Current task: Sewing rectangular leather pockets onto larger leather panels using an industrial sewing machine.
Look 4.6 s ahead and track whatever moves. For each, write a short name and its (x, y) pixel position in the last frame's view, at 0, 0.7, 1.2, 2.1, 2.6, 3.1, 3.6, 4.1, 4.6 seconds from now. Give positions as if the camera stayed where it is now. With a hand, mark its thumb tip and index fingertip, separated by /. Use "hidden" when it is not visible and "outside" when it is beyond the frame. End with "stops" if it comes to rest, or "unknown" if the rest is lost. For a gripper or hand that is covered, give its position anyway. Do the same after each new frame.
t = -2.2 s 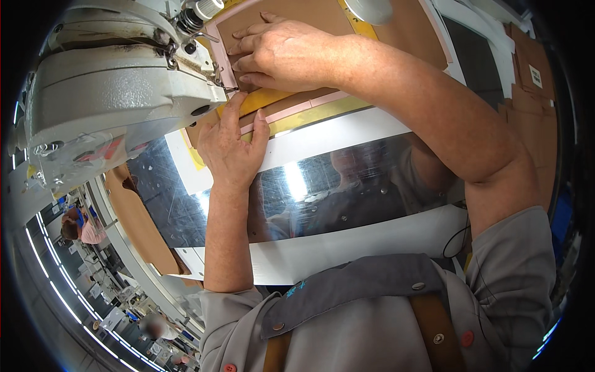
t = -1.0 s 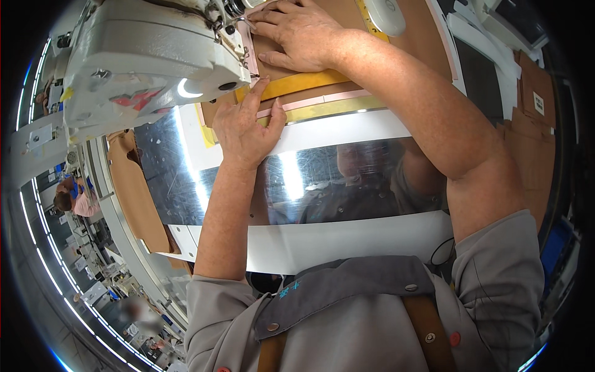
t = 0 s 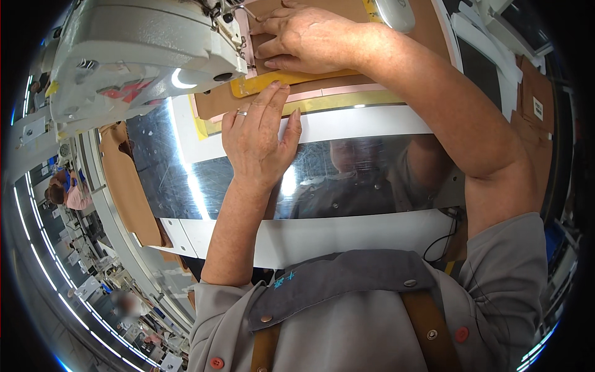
brown leather panel with labelled pocket: (321, 37) (315, 36) (325, 32) (319, 41) (303, 43) (304, 40) (307, 31) (305, 32) (310, 50)
left hand: (291, 114)/(283, 88) (288, 106)/(262, 80) (300, 100)/(259, 73) (304, 100)/(260, 76) (316, 103)/(273, 73) (316, 101)/(275, 73) (314, 93)/(275, 68) (316, 97)/(273, 66) (317, 114)/(280, 83)
right hand: (270, 63)/(262, 55) (284, 75)/(271, 67) (280, 66)/(268, 56) (278, 46)/(255, 24) (277, 42)/(256, 27) (283, 45)/(267, 29) (284, 43)/(272, 24) (282, 45)/(271, 25) (282, 51)/(268, 35)

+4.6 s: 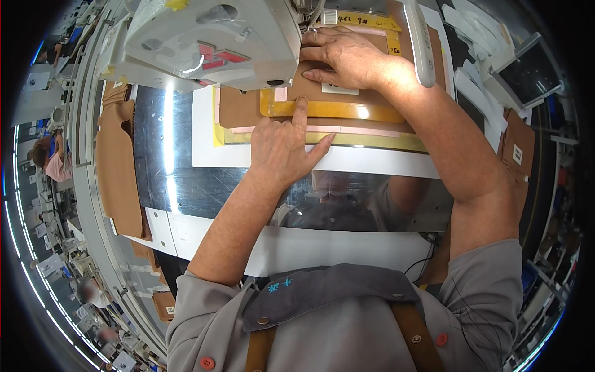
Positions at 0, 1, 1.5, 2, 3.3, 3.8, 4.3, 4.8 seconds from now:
brown leather panel with labelled pocket: (333, 79) (333, 109) (332, 125) (332, 130) stops
left hand: (327, 137)/(300, 102) (326, 178)/(301, 135) (323, 196)/(300, 154) (322, 199)/(302, 161) (343, 136)/(340, 98) (343, 135)/(334, 96) (342, 133)/(340, 103) (342, 133)/(340, 104)
right hand: (309, 74)/(298, 56) (307, 97)/(298, 75) (303, 116)/(294, 87) (303, 123)/(294, 94) (382, 115)/(397, 106) (369, 139)/(384, 129) (376, 100)/(384, 88) (383, 97)/(382, 93)

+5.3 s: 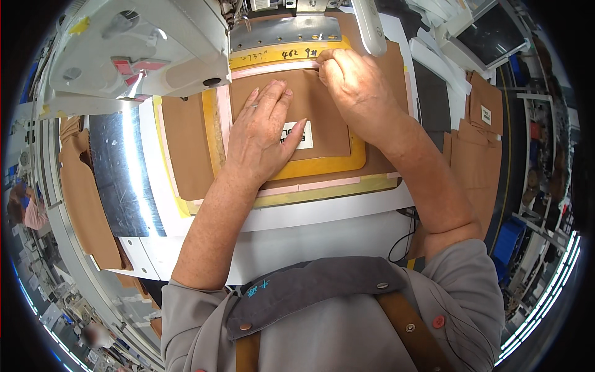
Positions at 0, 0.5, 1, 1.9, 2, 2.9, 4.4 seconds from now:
left hand: (297, 122)/(290, 93) (298, 121)/(295, 86) (298, 121)/(294, 81) (307, 128)/(302, 84) (307, 128)/(302, 84) unknown
right hand: (329, 79)/(327, 73) (305, 69)/(311, 67) (308, 70)/(315, 69) (327, 84)/(333, 77) (325, 89)/(331, 79) (311, 117)/(330, 82) (304, 117)/(305, 81)

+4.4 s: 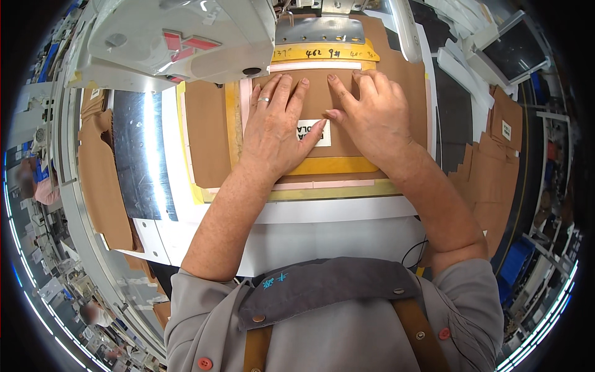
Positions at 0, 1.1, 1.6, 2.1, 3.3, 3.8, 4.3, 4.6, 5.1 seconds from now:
brown leather panel with labelled pocket: (307, 116) (270, 117) (257, 117) (243, 118) (234, 120) stops
left hand: (320, 122)/(303, 83) (270, 122)/(255, 87) (266, 124)/(253, 83) (257, 119)/(258, 85) (255, 119)/(264, 86) (261, 123)/(262, 84) (270, 136)/(266, 87) (270, 138)/(269, 91) (269, 138)/(266, 97)
right hand: (331, 117)/(334, 81) (288, 118)/(301, 78) (275, 122)/(291, 90) (264, 120)/(273, 91) (270, 140)/(270, 113) (268, 165)/(271, 144) (279, 173)/(279, 155) (279, 175)/(280, 159) (285, 171)/(279, 157)

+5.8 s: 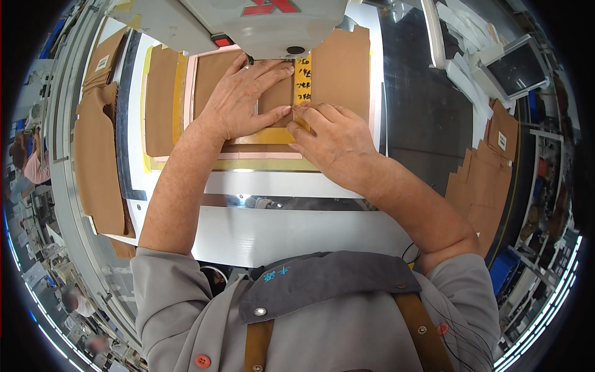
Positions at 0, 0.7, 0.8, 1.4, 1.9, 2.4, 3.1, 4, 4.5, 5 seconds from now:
brown leather panel with labelled pocket: (256, 91) (258, 72) (257, 70) (257, 59) (259, 56) (276, 62) (306, 44) (339, 43) (343, 49) (338, 142)
left hand: (287, 109)/(290, 67) (280, 95)/(289, 76) (277, 97)/(286, 76) (282, 93)/(284, 70) (276, 89)/(273, 64) (249, 352)/(253, 326) outside (240, 93)/(229, 77) (245, 72)/(246, 66) (244, 195)/(242, 192)
right hand: (305, 141)/(297, 124) (306, 115)/(299, 100) (305, 114)/(298, 96) (307, 93)/(304, 74) (311, 81)/(306, 62) (300, 88)/(298, 63) (365, 91)/(381, 72) (401, 71)/(410, 76) (403, 80)/(415, 75) (411, 173)/(423, 165)

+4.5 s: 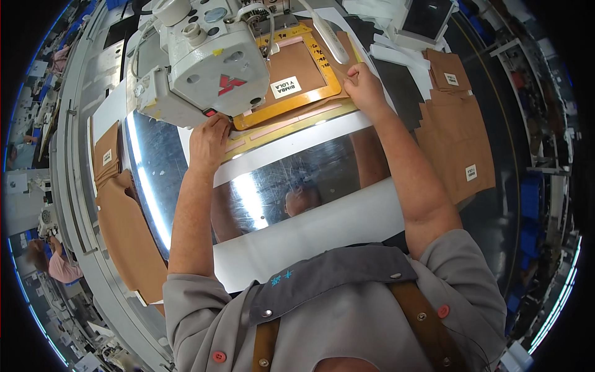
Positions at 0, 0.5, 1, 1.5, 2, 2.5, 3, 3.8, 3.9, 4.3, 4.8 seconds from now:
brown leather panel with labelled pocket: (288, 82) (313, 149) (322, 162) (457, 155) (451, 155) (457, 143) stops
translucent white strip: hidden hidden hidden hidden hidden hidden (380, 53) (356, 89) (344, 112) (304, 132) (294, 134)
left hand: (228, 129)/(227, 125) (263, 218)/(261, 215) (293, 239)/(292, 223) (390, 204)/(399, 196) (380, 208)/(383, 203) (306, 235)/(305, 232) (257, 245)/(255, 242) (304, 145)/(305, 142) (305, 136)/(305, 136) (278, 140)/(275, 136) (259, 141)/(257, 136)
right hand: (344, 80)/(351, 72) (382, 146)/(389, 136) (381, 135)/(383, 128) (493, 141)/(492, 132) (493, 149)/(494, 143) (430, 94)/(429, 91) (392, 54)/(391, 49) (348, 111)/(346, 107) (326, 139)/(324, 134) (320, 131)/(321, 113) (319, 133)/(321, 117)

